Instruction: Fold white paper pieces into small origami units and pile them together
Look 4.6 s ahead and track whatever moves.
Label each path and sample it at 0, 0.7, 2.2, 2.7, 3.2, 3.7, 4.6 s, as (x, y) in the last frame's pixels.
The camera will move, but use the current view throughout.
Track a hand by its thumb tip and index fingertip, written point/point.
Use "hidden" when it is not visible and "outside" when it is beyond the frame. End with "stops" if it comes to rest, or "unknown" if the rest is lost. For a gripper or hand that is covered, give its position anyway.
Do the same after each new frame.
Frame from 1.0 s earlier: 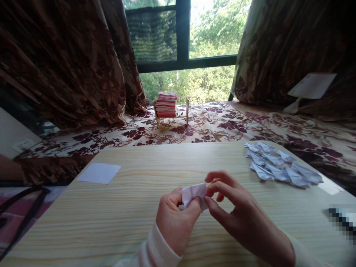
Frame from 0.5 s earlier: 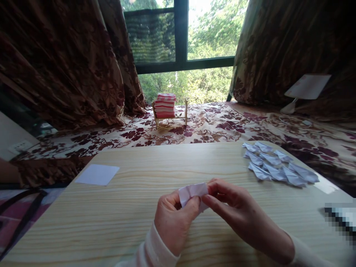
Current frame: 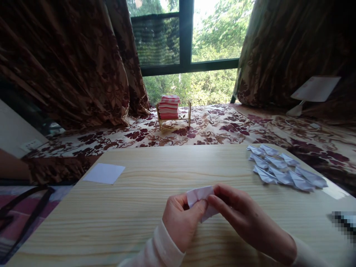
small white origami paper: (201, 200) (201, 201) (209, 211) (204, 199) (203, 197) (202, 202) (202, 208)
left hand: (211, 201)/(215, 197) (207, 201)/(212, 203) (212, 202)/(212, 222) (198, 194)/(204, 204) (209, 199)/(212, 198) (191, 196)/(194, 222) (196, 197)/(195, 199)
right hand: (208, 199)/(212, 210) (211, 191)/(211, 211) (207, 196)/(208, 208) (215, 189)/(215, 210) (214, 189)/(218, 211) (211, 193)/(215, 212) (214, 193)/(212, 208)

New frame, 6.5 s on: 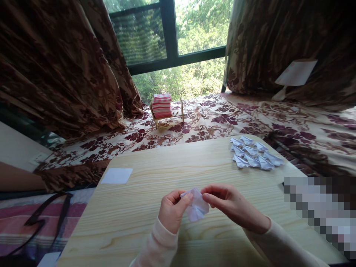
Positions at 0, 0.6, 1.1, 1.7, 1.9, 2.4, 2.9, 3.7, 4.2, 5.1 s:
small white origami paper: (196, 205) (195, 183) (192, 187) (189, 186) (190, 185) (192, 186) (193, 186) (195, 188) (197, 194) (200, 198)
left hand: (193, 194)/(194, 197) (183, 190)/(193, 199) (188, 189)/(195, 200) (190, 192)/(200, 194) (189, 193)/(200, 195) (193, 195)/(202, 194) (193, 194)/(195, 203) (197, 196)/(199, 201) (185, 191)/(185, 187) (193, 193)/(195, 192)
right hand: (201, 195)/(200, 202) (207, 189)/(198, 187) (203, 202)/(194, 203) (197, 201)/(191, 202) (197, 197)/(193, 199) (195, 195)/(198, 199) (197, 196)/(197, 203) (197, 198)/(192, 199) (201, 199)/(198, 207) (214, 202)/(213, 189)

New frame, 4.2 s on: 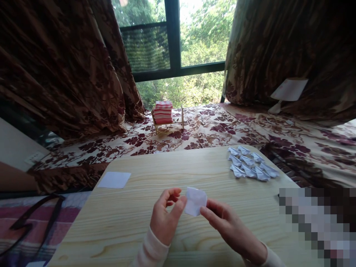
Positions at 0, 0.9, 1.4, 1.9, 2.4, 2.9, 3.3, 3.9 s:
small white origami paper: (195, 201) (198, 206) (205, 213) (205, 217) (204, 221) (206, 220) (205, 219) (202, 223)
left hand: (184, 197)/(183, 194) (192, 200)/(194, 199) (199, 210)/(201, 211) (200, 210)/(206, 204) (201, 223)/(211, 199) (199, 214)/(201, 216) (199, 206)/(205, 217) (199, 206)/(200, 226)
right hand: (199, 206)/(196, 215) (212, 210)/(211, 197) (212, 212)/(209, 208) (210, 214)/(204, 216) (210, 218)/(206, 223) (213, 213)/(209, 220) (212, 213)/(209, 215) (214, 217)/(198, 211)

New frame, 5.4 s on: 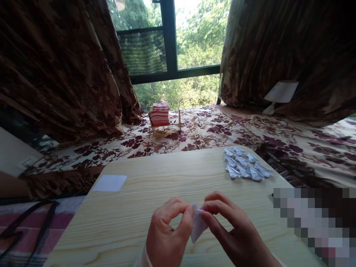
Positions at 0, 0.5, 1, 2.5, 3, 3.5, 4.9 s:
small white origami paper: (198, 222) (198, 223) (201, 228) (203, 225) (203, 227) (201, 225) (194, 206)
left hand: (191, 206)/(198, 224) (193, 209)/(193, 224) (197, 211)/(196, 232) (196, 213)/(203, 231) (193, 216)/(195, 228) (193, 212)/(195, 226) (189, 206)/(192, 220)
right hand: (204, 214)/(201, 220) (216, 219)/(213, 213) (217, 216)/(215, 222) (206, 214)/(211, 230) (202, 216)/(209, 232) (203, 211)/(208, 224) (201, 213)/(195, 219)

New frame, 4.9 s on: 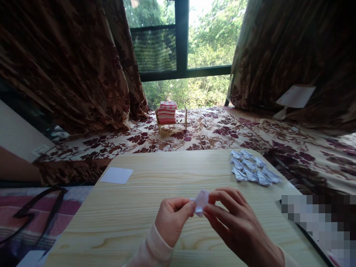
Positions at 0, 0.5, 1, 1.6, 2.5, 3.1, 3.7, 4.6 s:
small white origami paper: (201, 202) (202, 199) (201, 202) (203, 204) (207, 201) (204, 201) (211, 215) (206, 205)
left hand: (196, 201)/(199, 215) (199, 206)/(201, 223) (203, 211)/(203, 227) (203, 213)/(206, 227) (208, 211)/(209, 221) (207, 207)/(212, 216) (212, 219)/(217, 235) (212, 212)/(218, 216)
right hand: (208, 210)/(203, 214) (209, 204)/(204, 208) (206, 203)/(204, 208) (216, 207)/(209, 205) (211, 200)/(208, 207) (209, 202)/(209, 212) (211, 201)/(215, 216) (208, 203)/(211, 215)

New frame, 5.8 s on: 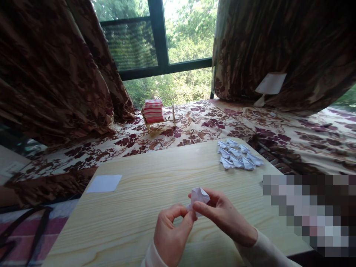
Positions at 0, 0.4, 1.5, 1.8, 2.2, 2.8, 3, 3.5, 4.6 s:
small white origami paper: (199, 200) (201, 204) (196, 207) (195, 209) (195, 209) (191, 205) (190, 204) (190, 212) (192, 216)
left hand: (195, 212)/(199, 227) (195, 207)/(199, 220) (189, 197)/(191, 206) (192, 198)/(193, 206) (194, 198)/(197, 206) (196, 206)/(199, 216) (194, 202)/(198, 205) (194, 202)/(198, 214) (196, 204)/(199, 217)
right hand: (192, 204)/(191, 207) (193, 198)/(200, 209) (201, 195)/(201, 210) (198, 198)/(197, 207) (199, 202)/(197, 200) (199, 198)/(197, 201) (199, 200)/(198, 206) (197, 204)/(193, 210) (201, 206)/(197, 210)

